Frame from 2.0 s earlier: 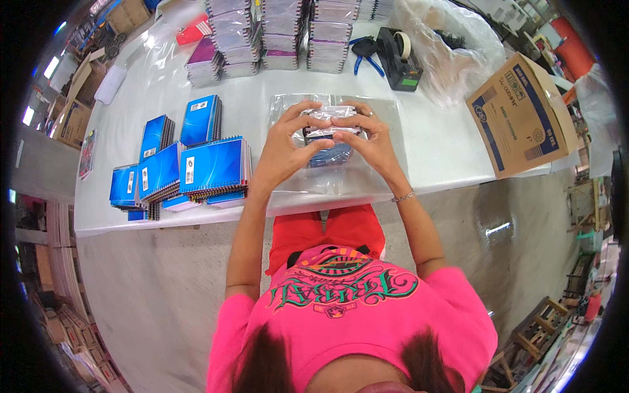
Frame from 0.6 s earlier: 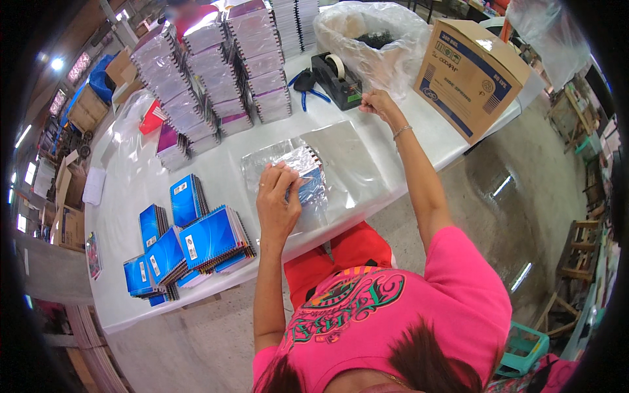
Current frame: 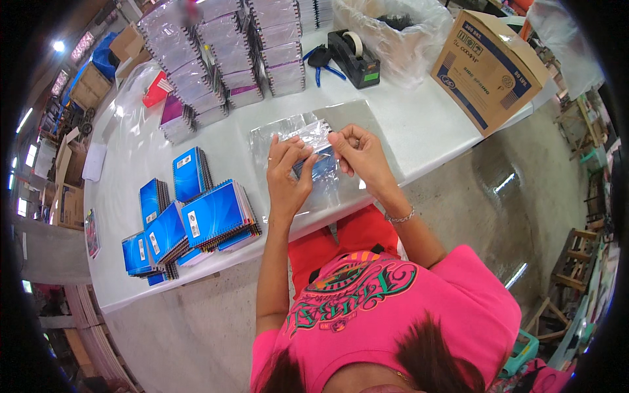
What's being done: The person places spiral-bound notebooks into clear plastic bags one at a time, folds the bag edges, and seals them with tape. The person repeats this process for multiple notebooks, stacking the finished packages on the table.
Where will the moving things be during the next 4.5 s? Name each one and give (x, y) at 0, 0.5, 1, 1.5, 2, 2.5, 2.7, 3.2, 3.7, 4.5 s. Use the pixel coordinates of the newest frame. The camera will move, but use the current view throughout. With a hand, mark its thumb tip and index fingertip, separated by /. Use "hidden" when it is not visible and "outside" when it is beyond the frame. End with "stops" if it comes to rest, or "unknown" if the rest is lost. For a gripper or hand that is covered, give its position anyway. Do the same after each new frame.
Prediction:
plastic-wrapped notebook bundle: (313, 152) (313, 154) (314, 152) (315, 150) (262, 137) (144, 94) (167, 106) stops
stack of blue spiral notebooks: (216, 214) (216, 214) (216, 214) (216, 214) (216, 214) (216, 214) (216, 214) (216, 214) (226, 214) (325, 146)
left hand: (312, 157)/(310, 151) (314, 156)/(312, 150) (305, 167)/(312, 130) (317, 165)/(309, 132) (260, 143)/(238, 105) (144, 114)/(132, 93) (166, 125)/(159, 100) (143, 236)/(127, 222) (252, 251)/(272, 240) (341, 158)/(304, 124)
right hand: (330, 135)/(335, 144) (317, 147)/(327, 157) (318, 150)/(330, 159) (322, 157)/(343, 153) (368, 146)/(375, 132) (399, 143)/(400, 138) (393, 150)/(393, 146) (250, 171)/(249, 164) (243, 189)/(242, 179) (340, 160)/(335, 129)

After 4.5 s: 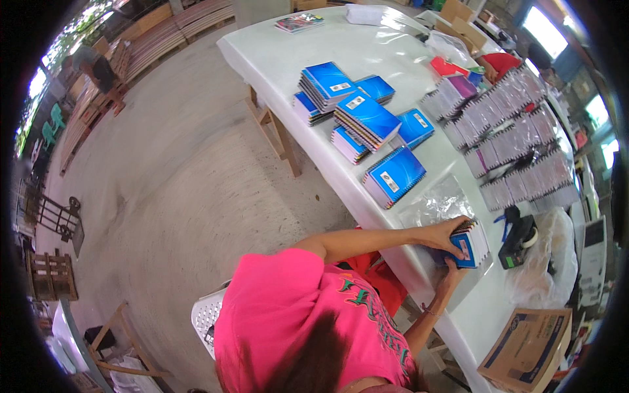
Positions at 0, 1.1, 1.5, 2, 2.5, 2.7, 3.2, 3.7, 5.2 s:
stack of blue spiral notebooks: (469, 246) (465, 247) (456, 244) (458, 242) (460, 239) (457, 239) stops
clear plastic wrapping sheet: (448, 231) (448, 231) (448, 231) (448, 231) (448, 231) (448, 231) (448, 231) (448, 231) (450, 245)
left hand: (459, 261)/(474, 222) (449, 262)/(466, 222) (434, 247)/(455, 215) (436, 243)/(456, 210) (461, 234)/(460, 221) (458, 232)/(455, 227) (455, 229)/(449, 230) (459, 231)/(452, 230) (437, 209)/(441, 181)
right hand: (448, 258)/(468, 247) (446, 257)/(459, 247) (440, 257)/(464, 245) (440, 255)/(465, 246) (465, 247)/(462, 242) (462, 245)/(453, 243) (464, 244)/(454, 243) (465, 244)/(455, 239) (469, 277)/(471, 278)

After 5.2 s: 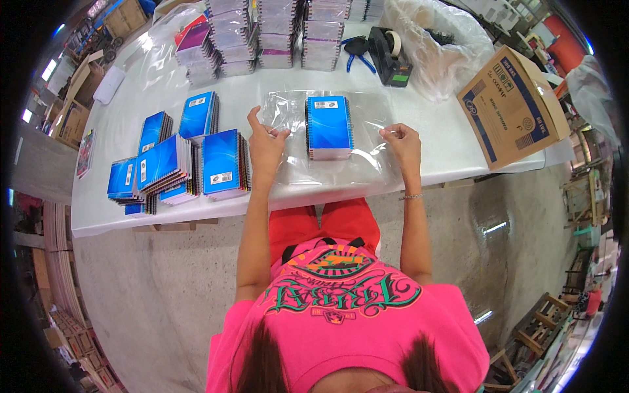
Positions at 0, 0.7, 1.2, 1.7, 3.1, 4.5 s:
left hand: (287, 131)/(263, 113) (289, 121)/(283, 124) (289, 111)/(291, 115) (303, 97)/(300, 106) (330, 143)/(329, 103) (328, 133)/(324, 114)
right hand: (383, 132)/(388, 129) (383, 127)/(386, 129) (368, 117)/(370, 123) (349, 109)/(352, 115) (335, 115)/(335, 118) (404, 62)/(413, 62)

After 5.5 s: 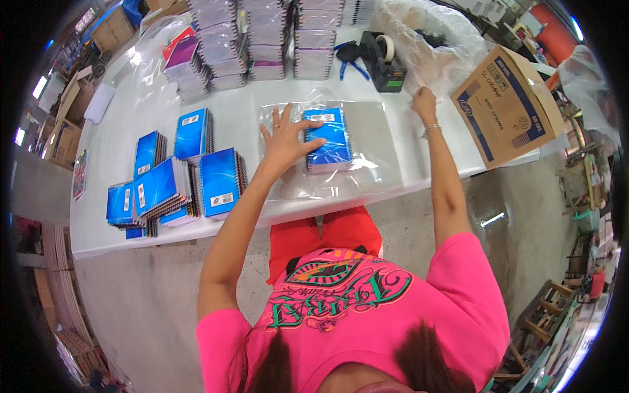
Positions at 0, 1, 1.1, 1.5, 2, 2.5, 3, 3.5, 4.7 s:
left hand: (323, 146)/(318, 127) (311, 136)/(288, 127) (312, 131)/(293, 125) (322, 137)/(284, 101) (308, 131)/(307, 127) (308, 119)/(306, 106) (329, 146)/(304, 124) (318, 131)/(314, 121) (313, 148)/(316, 139)
right hand: (408, 92)/(411, 94) (319, 131)/(336, 116) (323, 122)/(337, 113) (336, 137)/(355, 95) (341, 131)/(345, 123) (362, 108)/(362, 97) (332, 152)/(340, 120) (336, 125)/(333, 117) (353, 106)/(346, 96)

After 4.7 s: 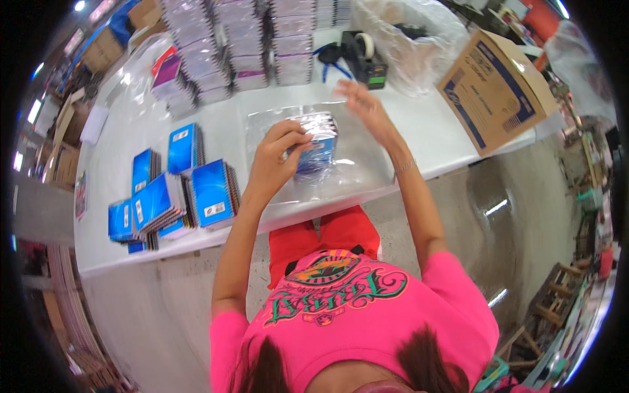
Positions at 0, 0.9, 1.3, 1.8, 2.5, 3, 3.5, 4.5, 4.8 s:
clear plastic wrapping sheet: (313, 145) (315, 143) (317, 142) (316, 143) (318, 149) (307, 133) (309, 138) stops
left hand: (306, 148)/(308, 139) (310, 143)/(306, 139) (312, 144)/(310, 138) (311, 148)/(314, 138) (332, 151)/(336, 106) (310, 166)/(286, 132) (288, 118)/(279, 108) (306, 147)/(298, 128) (306, 140)/(300, 130)
right hand: (345, 105)/(338, 95) (388, 77)/(386, 81) (352, 117)/(351, 127) (320, 131)/(323, 144) (307, 188)/(314, 198) (317, 151)/(328, 104) (333, 111)/(336, 102) (317, 157)/(317, 122) (319, 143)/(318, 128)

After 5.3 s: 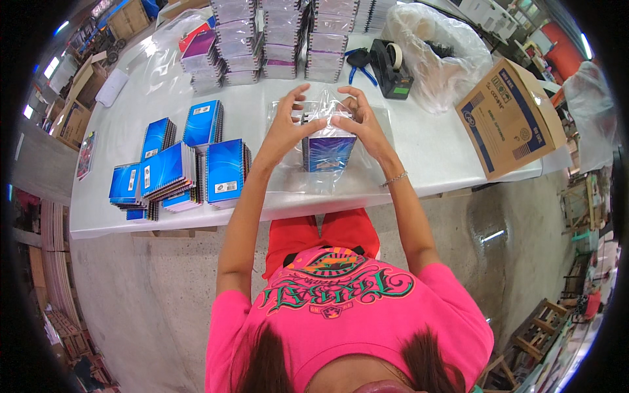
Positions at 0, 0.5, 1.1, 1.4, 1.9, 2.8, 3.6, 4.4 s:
stack of blue spiral notebooks: (328, 141) (327, 143) (335, 143) (334, 141) (333, 141) (332, 142) (333, 142) (184, 37)
clear plastic wrapping sheet: (328, 137) (327, 140) (335, 143) (333, 141) (332, 141) (331, 141) (333, 141) (184, 37)
left hand: (322, 115)/(315, 96) (322, 121)/(323, 116) (330, 149)/(334, 138) (329, 147)/(332, 138) (331, 144)/(332, 140) (327, 146)/(328, 146) (322, 158)/(337, 121) (177, 51)/(174, 14)
right hand: (336, 119)/(335, 102) (336, 140)/(331, 118) (415, 73)/(414, 73) (409, 69)/(409, 76) (416, 93)/(416, 99) (337, 138)/(339, 152) (332, 149)/(345, 163) (411, 158)/(414, 171)

